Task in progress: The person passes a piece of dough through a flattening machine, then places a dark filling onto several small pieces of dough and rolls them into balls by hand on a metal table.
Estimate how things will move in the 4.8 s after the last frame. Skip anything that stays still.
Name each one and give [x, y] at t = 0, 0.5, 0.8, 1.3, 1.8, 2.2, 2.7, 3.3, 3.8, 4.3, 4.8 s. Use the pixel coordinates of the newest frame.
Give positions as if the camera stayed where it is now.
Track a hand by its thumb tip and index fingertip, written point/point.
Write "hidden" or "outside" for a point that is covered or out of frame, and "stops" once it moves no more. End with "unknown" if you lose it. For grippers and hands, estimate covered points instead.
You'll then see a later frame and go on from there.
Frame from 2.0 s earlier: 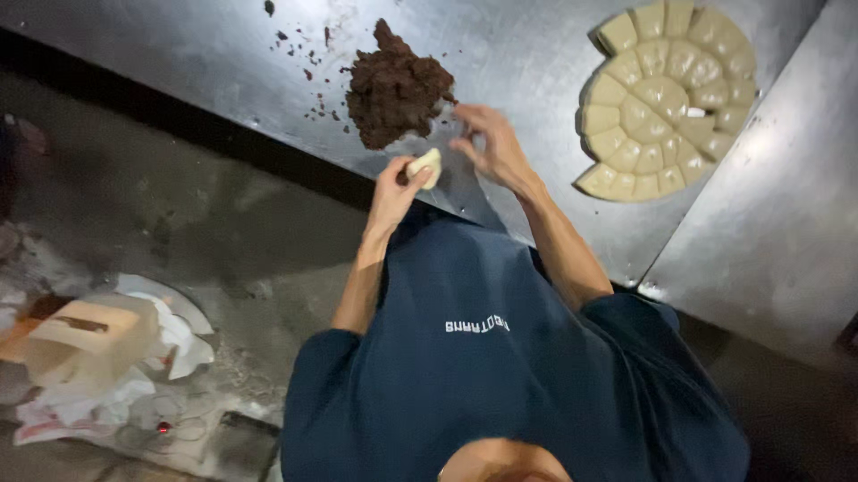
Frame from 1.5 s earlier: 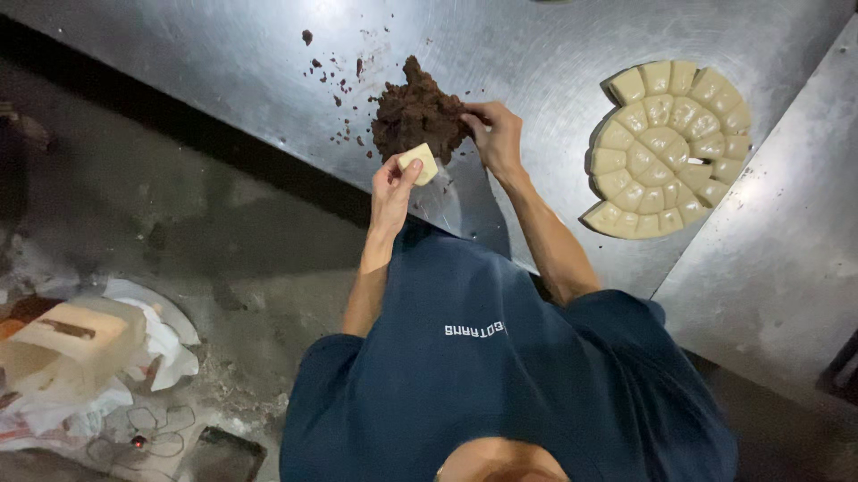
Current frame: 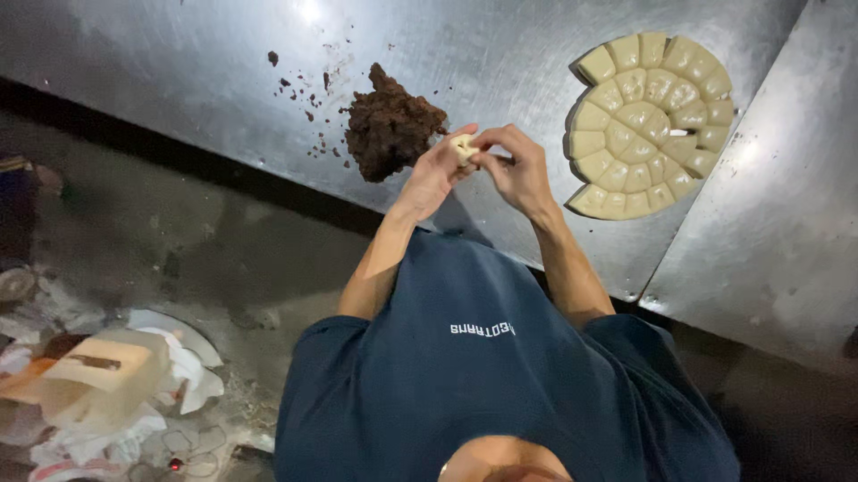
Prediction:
pale dough piece: [463, 149] [467, 145] [489, 165] [511, 185] [498, 172] [550, 166] hidden hidden hidden hidden hidden
pale dough piece: [595, 64] [595, 64] [595, 64] [595, 64] [595, 64] [595, 64] [570, 81] [423, 192] [397, 150] [457, 119] [464, 139]
pinch of dark filling: hidden hidden hidden hidden hidden hidden hidden hidden [448, 110] [457, 119] [463, 139]
left hand: [454, 152]/[470, 131] [469, 139]/[475, 135] [490, 152]/[495, 148] [480, 162]/[476, 121] [420, 149]/[418, 125] [561, 100]/[558, 80] [572, 93]/[564, 65] [426, 198]/[422, 193] [395, 156]/[399, 152] [447, 123]/[458, 116] [457, 141]/[459, 111]
right hand: [470, 158]/[471, 141] [479, 162]/[486, 148] [494, 179]/[500, 165] [513, 183]/[516, 178] [500, 119]/[503, 117] [563, 175]/[560, 162] [622, 115]/[627, 93] [444, 143]/[444, 116] [455, 116]/[447, 105] [481, 142]/[483, 109] [469, 132]/[468, 120]

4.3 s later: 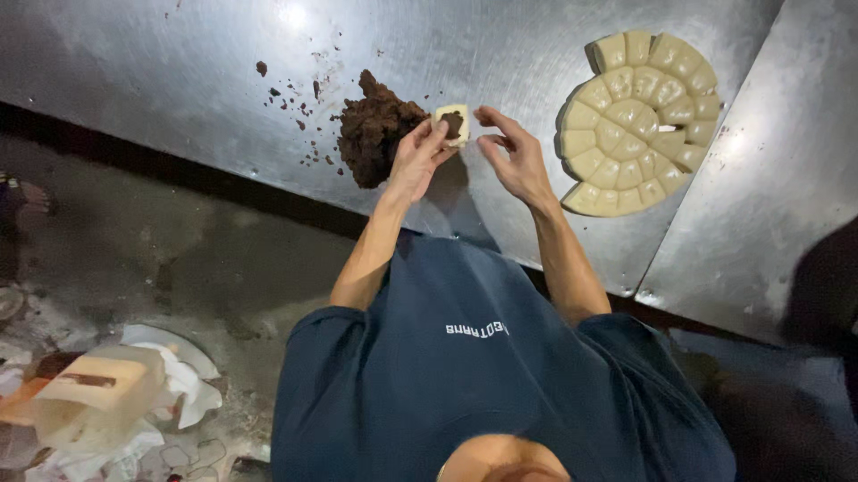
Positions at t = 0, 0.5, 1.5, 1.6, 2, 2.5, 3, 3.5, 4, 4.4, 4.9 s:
pale dough piece: [452, 125] [460, 145] [478, 155] [491, 158] [501, 181] [496, 176] [774, 19] hidden hidden hidden hidden
pale dough piece: [610, 51] [610, 51] [610, 51] [610, 51] [610, 51] [610, 51] [610, 51] [581, 89] [412, 200] [379, 196] [421, 133]
pinch of dark filling: [452, 125] [460, 146] hidden hidden hidden hidden hidden hidden hidden hidden hidden
left hand: [442, 129]/[453, 122] [454, 147]/[455, 117] [469, 139]/[483, 145] [485, 144]/[494, 147] [407, 165]/[408, 143] [415, 150]/[419, 138] [569, 80]/[568, 61] [579, 104]/[577, 82] [416, 200]/[410, 196] [379, 199]/[382, 192] [422, 141]/[432, 131]
right hand: [478, 148]/[478, 114] [466, 139]/[464, 126] [482, 166]/[486, 153] [493, 173]/[499, 159] [515, 165]/[521, 167] [500, 159]/[500, 156] [661, 116]/[676, 93] [603, 146]/[605, 128] [434, 155]/[427, 131] [421, 116]/[417, 105] [438, 158]/[430, 132]

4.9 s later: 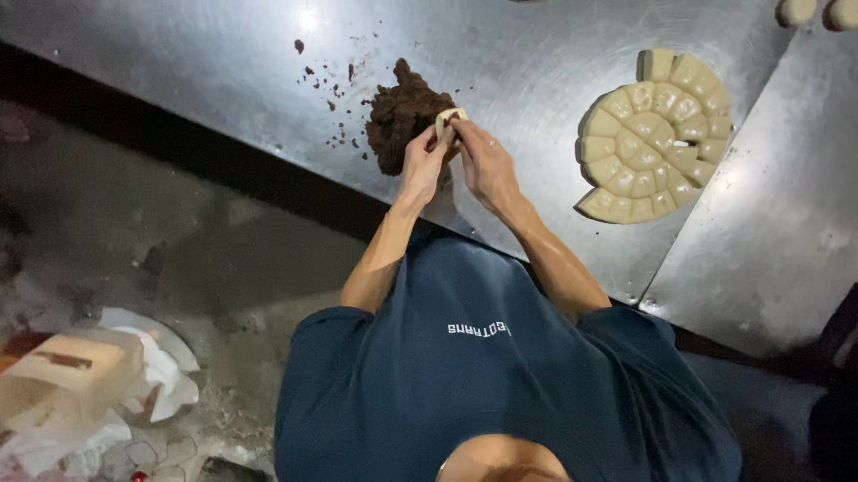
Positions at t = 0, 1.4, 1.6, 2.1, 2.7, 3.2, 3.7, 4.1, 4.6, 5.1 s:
pale dough piece: [449, 125] [489, 148] [508, 158] [523, 172] [518, 178] hidden hidden hidden hidden hidden
pale dough piece: [657, 64] [657, 64] [657, 64] [657, 64] [657, 64] [657, 64] [596, 139] [437, 184] [409, 161] [420, 142]
left hand: [448, 133]/[456, 126] [484, 140]/[490, 134] [511, 142]/[513, 146] [455, 139]/[459, 130] [490, 115]/[493, 108] [646, 75]/[646, 54] [597, 139]/[601, 119] [446, 183]/[441, 176] [408, 162]/[414, 159] [418, 141]/[425, 139]
right hand: [464, 149]/[460, 123] [499, 158]/[503, 144] [516, 164]/[522, 152] [538, 156]/[544, 157] [526, 180]/[526, 170] [728, 135]/[755, 109] [623, 144]/[628, 125] [471, 150]/[469, 119] [470, 107]/[468, 96] [466, 107]/[463, 97]

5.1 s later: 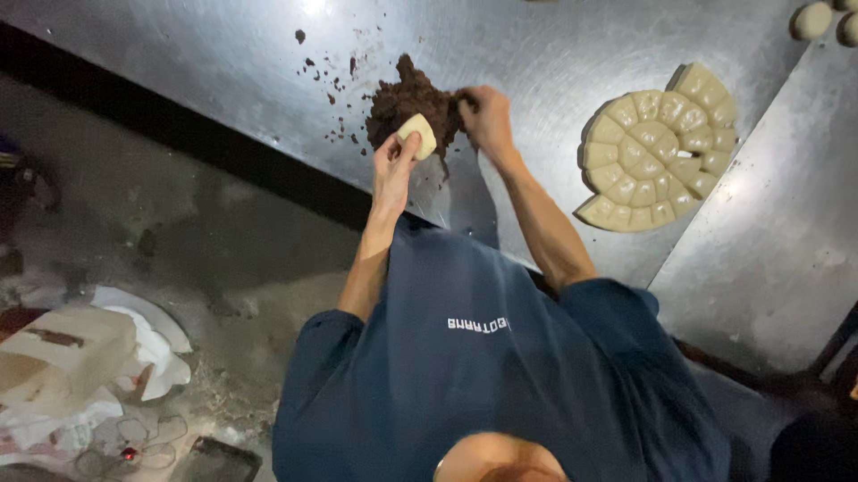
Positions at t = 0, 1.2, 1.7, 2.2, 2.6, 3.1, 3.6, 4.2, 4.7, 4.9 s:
pale dough piece: [417, 137] [478, 146] [483, 154] [521, 177] [507, 176] [557, 188] hidden hidden hidden hidden
pale dough piece: [605, 130] [605, 130] [605, 130] [605, 130] [605, 130] [605, 130] [604, 132] [514, 159] [427, 185] [415, 178]
pinch of dark filling: [461, 99] [483, 146] hidden hidden hidden hidden hidden hidden hidden hidden
left hand: [414, 136]/[421, 135] [472, 150]/[480, 127] [481, 139]/[490, 142] [495, 150]/[497, 140] [434, 138]/[438, 132] [529, 149]/[530, 144] [612, 139]/[603, 115] [515, 164]/[520, 142] [434, 190]/[427, 180] [422, 179]/[417, 167]
right hand: [465, 103]/[463, 92] [501, 162]/[496, 140] [495, 153]/[500, 145] [528, 174]/[536, 174] [510, 122]/[518, 116] [588, 204]/[584, 187] [671, 182]/[679, 163] [550, 184]/[548, 167] [465, 140]/[461, 96] [458, 118]/[452, 94]

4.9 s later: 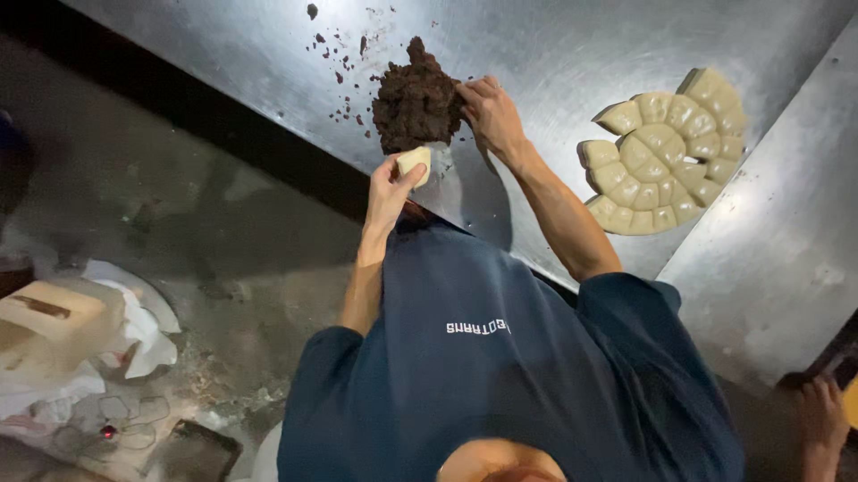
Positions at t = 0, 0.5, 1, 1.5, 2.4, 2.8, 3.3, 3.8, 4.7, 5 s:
pale dough piece: [414, 165] [466, 121] [484, 105] [486, 137] [516, 137] [523, 165] [518, 159] [672, 146] hidden hidden
pale dough piece: [598, 153] [598, 153] [598, 153] [598, 153] [598, 153] [598, 153] [598, 153] [601, 151] [442, 170] [414, 159]
pinch of dark filling: [459, 96] [476, 110] [485, 102] hidden hidden hidden hidden hidden hidden hidden
left hand: [421, 165]/[417, 154] [457, 114]/[463, 114] [482, 108]/[489, 99] [480, 144]/[490, 116] [520, 126]/[524, 121] [463, 121]/[466, 107] [438, 121]/[440, 108] [592, 153]/[603, 139] [447, 169]/[442, 161] [417, 161]/[412, 149]
right hand: [462, 107]/[457, 81] [494, 125]/[485, 95] [492, 130]/[502, 100] [503, 157]/[505, 133] [526, 146]/[534, 131] [530, 161]/[536, 161] [520, 129]/[522, 127] [664, 181]/[677, 163] [477, 148]/[476, 129] [466, 110]/[448, 79]

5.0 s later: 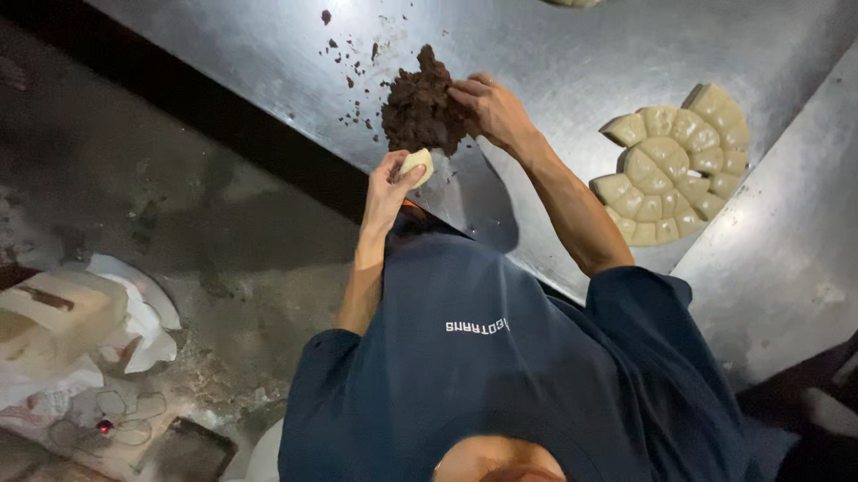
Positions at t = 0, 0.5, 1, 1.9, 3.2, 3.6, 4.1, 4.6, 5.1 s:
pale dough piece: [417, 167] [438, 132] [498, 128] [501, 145] [537, 188] [550, 191] [569, 194] hidden hidden
pale dough piece: [625, 130] [625, 130] [625, 130] [625, 130] [625, 130] [625, 130] [625, 130] [627, 131] [565, 168]
pinch of dark filling: [456, 96] [485, 107] [500, 127] hidden hidden hidden hidden hidden hidden
left hand: [419, 169]/[415, 157] [430, 129]/[439, 128] [482, 124]/[496, 120] [491, 138]/[499, 132] [474, 145]/[477, 128] [429, 117]/[434, 106] [481, 153]/[487, 147] [638, 149]/[624, 134] [555, 167]/[566, 146]
right hand: [470, 121]/[452, 90] [493, 109]/[484, 97] [525, 158]/[531, 124] [517, 163]/[522, 142] [539, 185]/[548, 186] [520, 143]/[535, 135] [596, 206]/[588, 192] [656, 194]/[658, 178] [589, 184]/[585, 166]

